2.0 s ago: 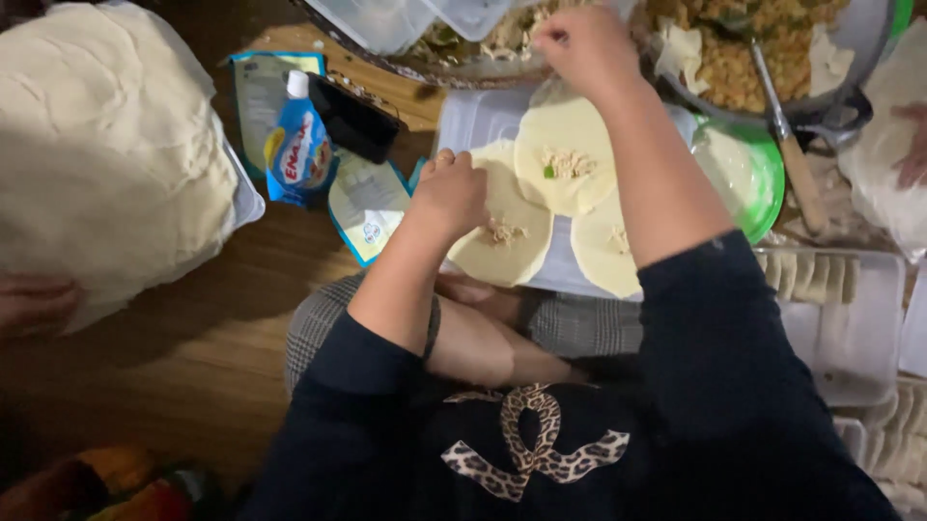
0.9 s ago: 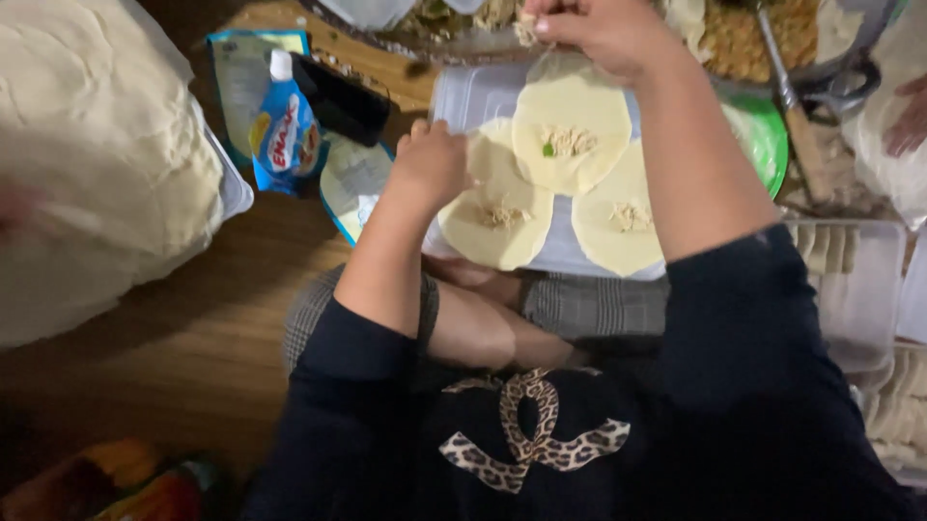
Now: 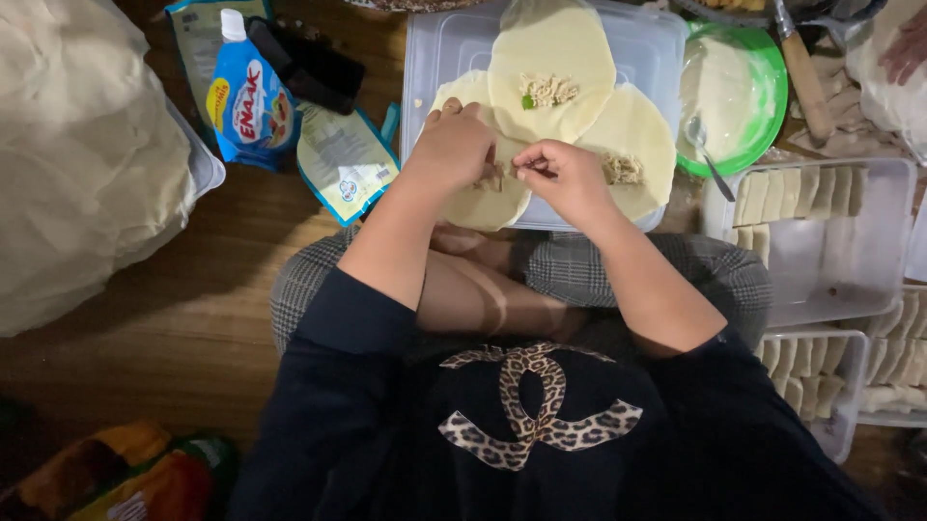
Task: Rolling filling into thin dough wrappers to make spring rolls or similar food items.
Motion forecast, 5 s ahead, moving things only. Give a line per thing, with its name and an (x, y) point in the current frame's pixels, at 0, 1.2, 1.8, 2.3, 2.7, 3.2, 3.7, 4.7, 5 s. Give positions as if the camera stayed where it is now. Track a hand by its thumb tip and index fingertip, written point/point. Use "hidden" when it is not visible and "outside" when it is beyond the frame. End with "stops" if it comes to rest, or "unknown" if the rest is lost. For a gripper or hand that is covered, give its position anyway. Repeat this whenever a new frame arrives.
metal spoon: (707, 156) (707, 156) (707, 156) (707, 156) (740, 138) (725, 141) (752, 139) (728, 136) (735, 145)
left hand: (489, 170)/(485, 168) (490, 147)/(476, 142) (483, 130)/(472, 115) (479, 120)/(471, 103) (502, 122)/(503, 102) (497, 130)/(493, 116) (500, 125)/(496, 104) (497, 111)/(488, 100) (494, 115)/(490, 99)
right hand: (519, 176)/(518, 161) (651, 161)/(660, 158) (615, 62)/(625, 69) (764, 80)/(740, 81) (734, 169)/(735, 163) (727, 167)/(709, 157) (746, 167)/(739, 152) (738, 169)/(723, 150) (733, 164)/(723, 158)

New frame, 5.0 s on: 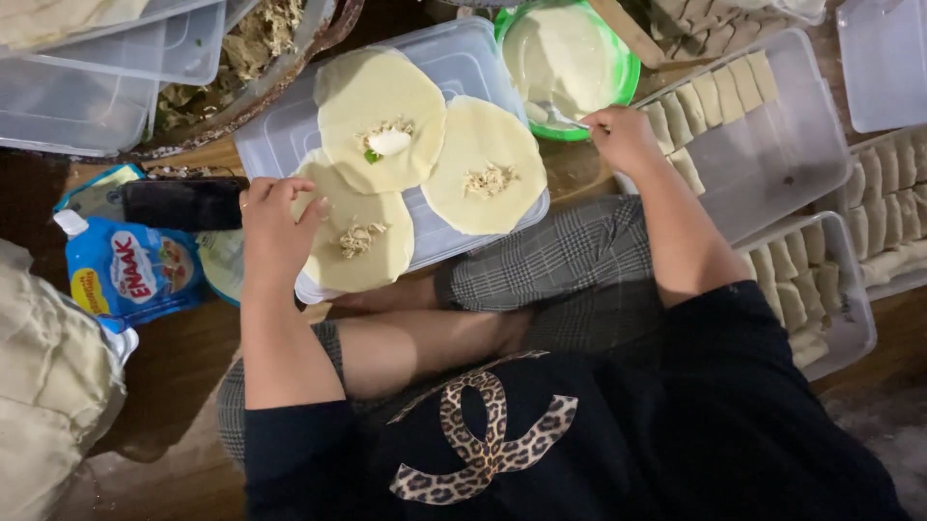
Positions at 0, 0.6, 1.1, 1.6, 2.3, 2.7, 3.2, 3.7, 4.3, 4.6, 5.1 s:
metal spoon: (569, 120) (514, 185) (573, 112) (576, 116) (528, 142) (379, 226) (566, 125) stops
pinch of shredded chicken: hidden hidden hidden hidden hidden hidden hidden (292, 15) (296, 61) (381, 228) (383, 227)
left hand: (320, 203)/(309, 192) (320, 205)/(305, 198) (316, 204)/(305, 195) (319, 205)/(304, 198) (312, 202)/(295, 189) (296, 203)/(283, 196) (301, 206)/(296, 207) (277, 188)/(271, 181) (273, 189)/(268, 185) (309, 199)/(304, 203) (323, 199)/(316, 199)
right hand: (592, 129)/(582, 127) (568, 185)/(553, 180) (613, 128)/(590, 117) (602, 130)/(592, 125) (571, 158)/(565, 149) (435, 234)/(414, 226) (579, 120)/(586, 102) (262, 23)/(269, 32) (242, 80)/(248, 79) (346, 248)/(345, 242) (381, 199)/(370, 194)

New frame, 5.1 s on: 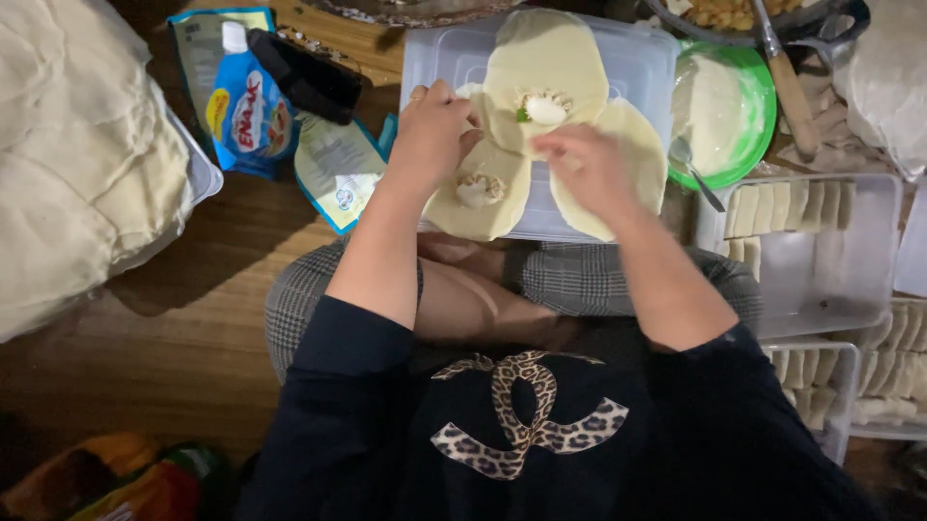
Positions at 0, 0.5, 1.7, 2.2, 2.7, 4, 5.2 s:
left hand: (474, 130)/(468, 128) (512, 151)/(501, 141) (497, 91)/(500, 77) (499, 82)/(497, 77) (490, 87)/(492, 80) (523, 131)/(515, 124) (494, 106)/(493, 94)
right hand: (544, 154)/(533, 145) (578, 145)/(581, 144) unknown

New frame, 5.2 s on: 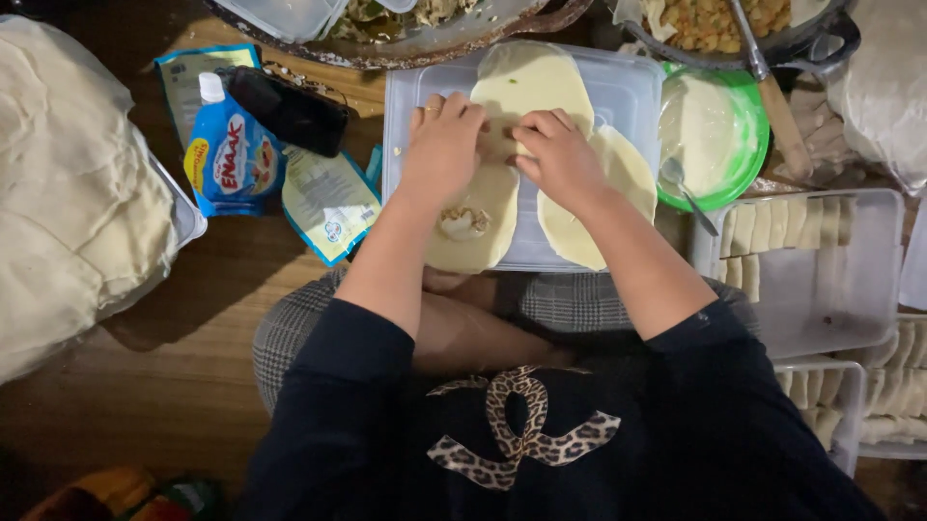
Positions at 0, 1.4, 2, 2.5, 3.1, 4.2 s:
round dough wrapper with chicken and green pepper: (527, 104) (540, 104) (538, 93) (547, 73) (545, 55) (543, 75)
left hand: (476, 149)/(475, 138) (528, 169)/(525, 137) (526, 152)/(517, 137) (522, 108)/(517, 90) (518, 82)/(528, 74) (501, 91)/(518, 66)
right hand: (519, 163)/(515, 137) (556, 151)/(556, 149) (544, 152)/(545, 133) (557, 109)/(556, 102) (562, 94)/(554, 82) (570, 79)/(558, 66)

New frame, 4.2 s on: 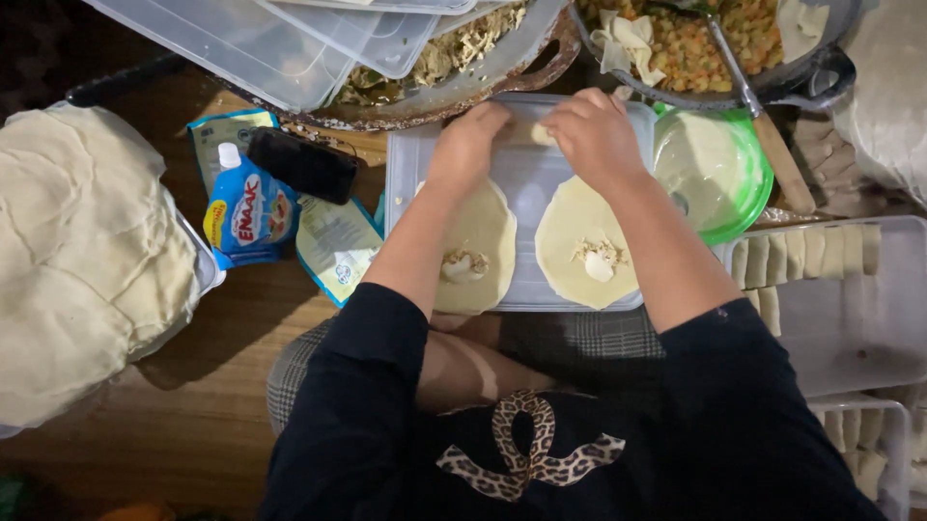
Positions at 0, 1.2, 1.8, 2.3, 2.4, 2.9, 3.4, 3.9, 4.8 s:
round dough wrapper with chicken and green pepper: (527, 132) (541, 381) (737, 363) (815, 330) (817, 331) (802, 333) (785, 335) stops
round dough wrapper with chicken: (585, 246) (585, 246) (585, 246) (585, 246) (585, 246) (585, 246) (588, 246) (582, 238) (589, 226)
left hand: (491, 145)/(507, 122) (450, 272)/(572, 285) (612, 359)/(640, 372) (589, 312)/(593, 305) (581, 307)/(585, 299) (568, 302)/(567, 292) (558, 290)/(570, 280) (559, 313)/(552, 296) (585, 312)/(573, 296)
right hand: (556, 132)/(544, 121) (512, 427)/(553, 325) (771, 351)/(745, 323) (802, 331)/(819, 320) (802, 333)/(829, 335) (790, 297)/(785, 275) (619, 291)/(604, 283) (628, 312)/(632, 304) (448, 74)/(474, 72)

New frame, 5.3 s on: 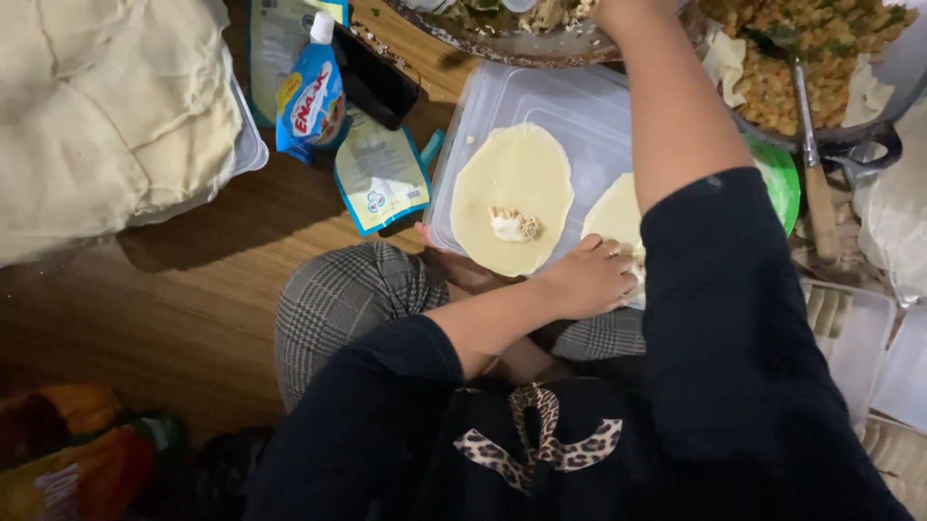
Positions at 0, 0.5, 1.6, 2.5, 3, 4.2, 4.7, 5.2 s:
pinch of shredded chicken: hidden (635, 80) (622, 262) (637, 269) (637, 269) (637, 269) hidden hidden
left hand: (626, 302)/(624, 286) (613, 271)/(600, 249) (513, 247)/(508, 233) (509, 220)/(504, 227) (425, 128)/(426, 137) (614, 295)/(611, 282) (615, 251)/(614, 239) (583, 269)/(583, 262)

